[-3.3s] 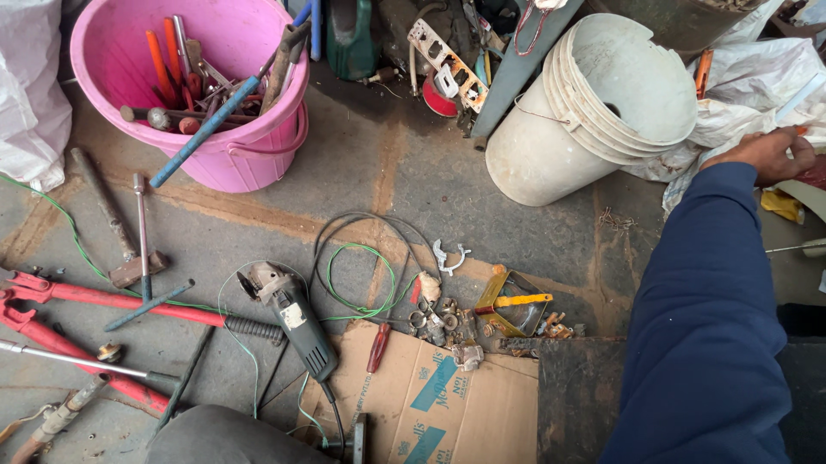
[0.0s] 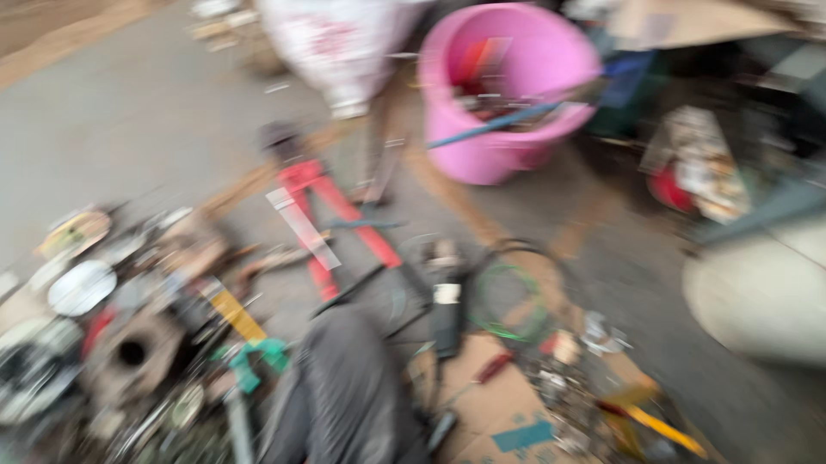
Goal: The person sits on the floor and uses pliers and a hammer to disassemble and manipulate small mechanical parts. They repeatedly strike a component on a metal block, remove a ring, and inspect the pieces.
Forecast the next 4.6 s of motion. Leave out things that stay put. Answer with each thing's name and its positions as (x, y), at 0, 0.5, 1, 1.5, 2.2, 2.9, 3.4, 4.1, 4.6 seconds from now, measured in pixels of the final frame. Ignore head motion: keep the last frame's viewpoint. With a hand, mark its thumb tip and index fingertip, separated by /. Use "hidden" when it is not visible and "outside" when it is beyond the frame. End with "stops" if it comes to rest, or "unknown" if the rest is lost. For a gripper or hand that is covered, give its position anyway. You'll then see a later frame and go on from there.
red-handled pliers: hidden outside (68, 417) (58, 410) (19, 410) (27, 409) (119, 354) (282, 282) (292, 294)
round brass-rimmed metal fitting: (186, 407) (186, 407) (186, 407) (184, 405) (76, 275) (70, 290) stops

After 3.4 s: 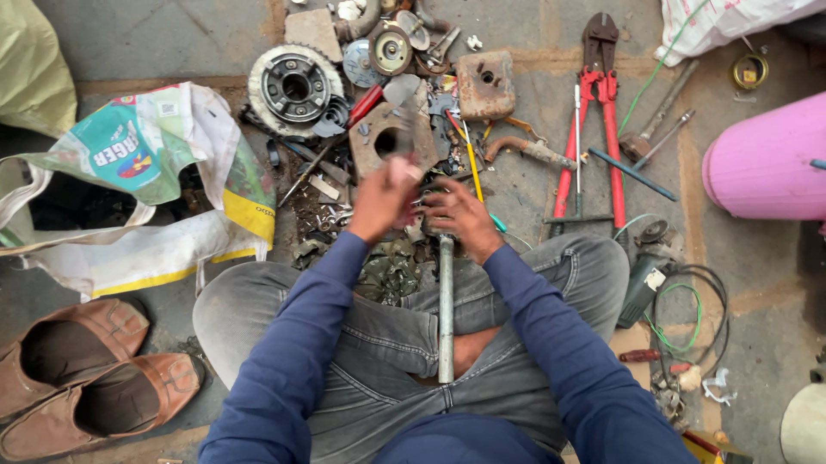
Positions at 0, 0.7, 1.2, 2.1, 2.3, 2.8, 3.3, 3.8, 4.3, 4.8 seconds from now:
red-handled pliers: (407, 142) (548, 176) (542, 191) stops
small white and brass valve cartridge: (583, 157) (583, 157) (583, 157) (583, 157) (583, 157) (583, 157) (578, 157) (561, 198) (486, 237) (498, 234)
left hand: (412, 173)/(410, 157) (371, 210)/(369, 208) (383, 215)/(365, 200) (389, 196)/(386, 157) (526, 399)/(538, 368) (678, 435)/(638, 432) (577, 359)/(557, 358) (540, 246)/(541, 211) (478, 261)/(490, 227) (476, 262)/(487, 225)
right hand: (446, 195)/(434, 180) (530, 194)/(575, 179) (417, 288)/(422, 273) outside (423, 333)/(412, 319) (705, 118)/(714, 113) (601, 153)/(601, 146) (613, 212)/(618, 201) (501, 255)/(506, 237) (508, 242)/(502, 225)

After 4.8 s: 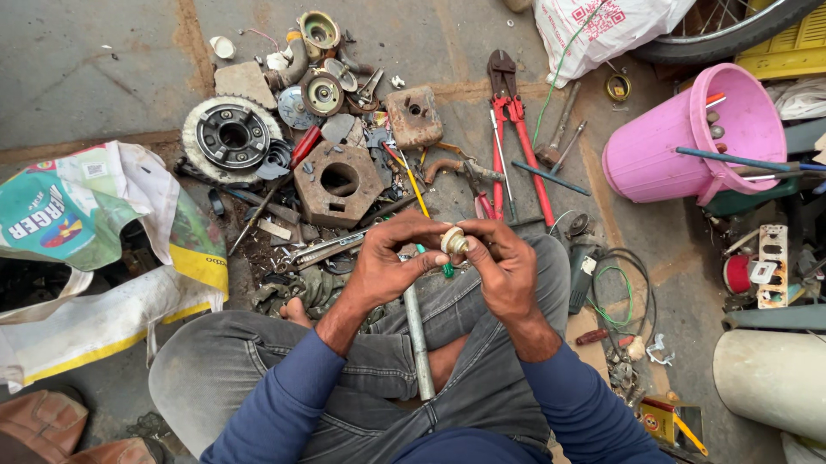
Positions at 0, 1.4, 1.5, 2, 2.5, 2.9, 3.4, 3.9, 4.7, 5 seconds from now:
left hand: (445, 261)/(449, 227) (443, 255)/(442, 230) (442, 253)/(441, 230) (438, 253)/(436, 232) (439, 256)/(435, 216) (437, 257)/(438, 222) (431, 253)/(436, 221) (430, 250)/(441, 228) (437, 251)/(445, 226) (441, 253)/(441, 225)
right hand: (469, 239)/(461, 226) (464, 246)/(455, 228) (466, 243)/(454, 227) (461, 245)/(445, 230) (460, 240)/(445, 233) (454, 245)/(447, 234) (449, 250)/(449, 231) (448, 252)/(455, 228) (460, 242)/(448, 226) (462, 242)/(446, 226)

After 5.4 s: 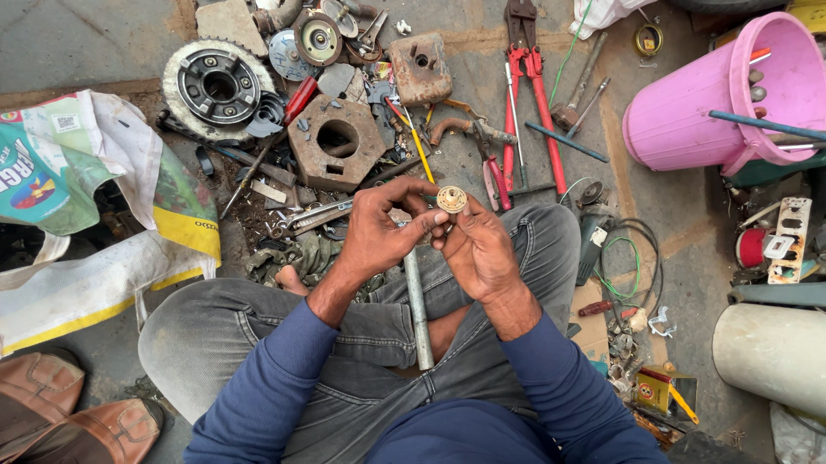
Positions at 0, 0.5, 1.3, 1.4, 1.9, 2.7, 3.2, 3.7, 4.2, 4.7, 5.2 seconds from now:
left hand: (443, 216)/(435, 190) (445, 213)/(434, 196) (449, 220)/(445, 187) (447, 219)/(445, 187) (442, 217)/(447, 178) (448, 221)/(447, 177) (449, 220)/(447, 177) (450, 219)/(448, 176) stops
right hand: (463, 208)/(443, 195) (464, 206)/(444, 203) (467, 208)/(453, 192) (468, 207)/(454, 190) (471, 204)/(460, 187) stops

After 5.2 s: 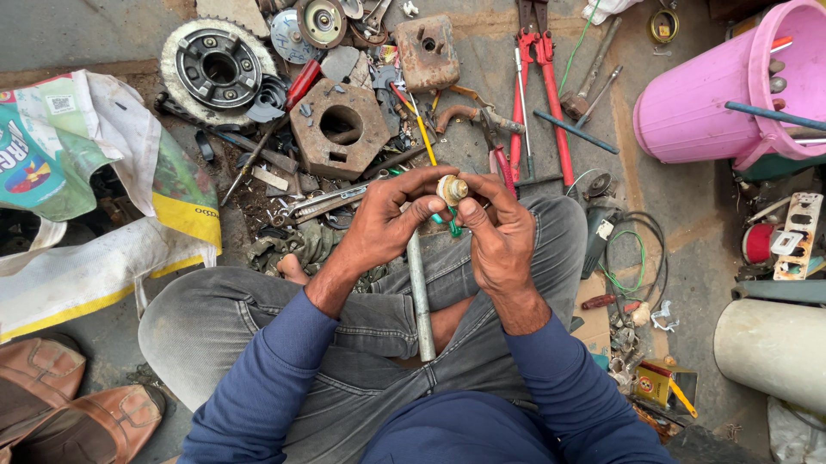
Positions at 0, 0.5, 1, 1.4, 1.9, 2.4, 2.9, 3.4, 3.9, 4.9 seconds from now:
small white and brass valve cartridge: (452, 189) (453, 192) (440, 221) (652, 283) hidden hidden hidden hidden hidden hidden
left hand: (444, 203)/(454, 171) (448, 207)/(448, 185) (443, 248)/(421, 219) (426, 222)/(409, 214) (433, 215)/(413, 214) (434, 215)/(414, 216) (435, 215)/(416, 218) stops
right hand: (464, 205)/(462, 181) (467, 204)/(460, 181) (448, 230)/(437, 211) (651, 287)/(661, 272) (598, 358)/(598, 351) (566, 349)/(564, 333) (553, 344)/(557, 333) (558, 347)/(559, 337) (555, 346)/(557, 338) (552, 347)/(563, 345)

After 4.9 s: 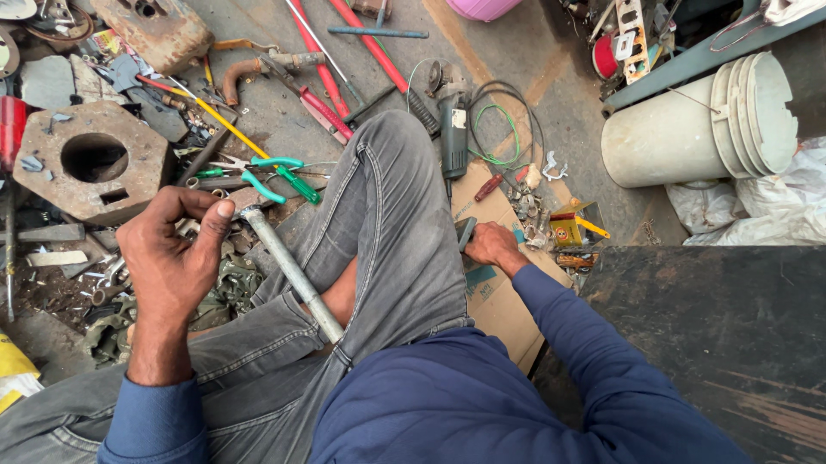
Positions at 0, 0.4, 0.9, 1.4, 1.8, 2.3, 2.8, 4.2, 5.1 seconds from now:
small white and brass valve cartridge: hidden hidden hidden (448, 199) (368, 194) (328, 187) (299, 189) (105, 185) (106, 183)
left hand: (228, 199)/(212, 212) (234, 201)/(217, 212) (238, 201)/(222, 212) (240, 203)/(226, 204) (232, 201)/(218, 200) (230, 200)/(213, 199) (232, 200)/(214, 201) (116, 200)/(88, 181) (135, 188)/(89, 189)
right hand: (461, 244)/(472, 236) (464, 244)/(474, 239) (474, 252)/(482, 245) (462, 216)/(441, 192) (379, 212)/(356, 181) (341, 210)/(322, 172) (316, 200)/(287, 169) (250, 199)/(242, 174) (246, 208)/(241, 185)

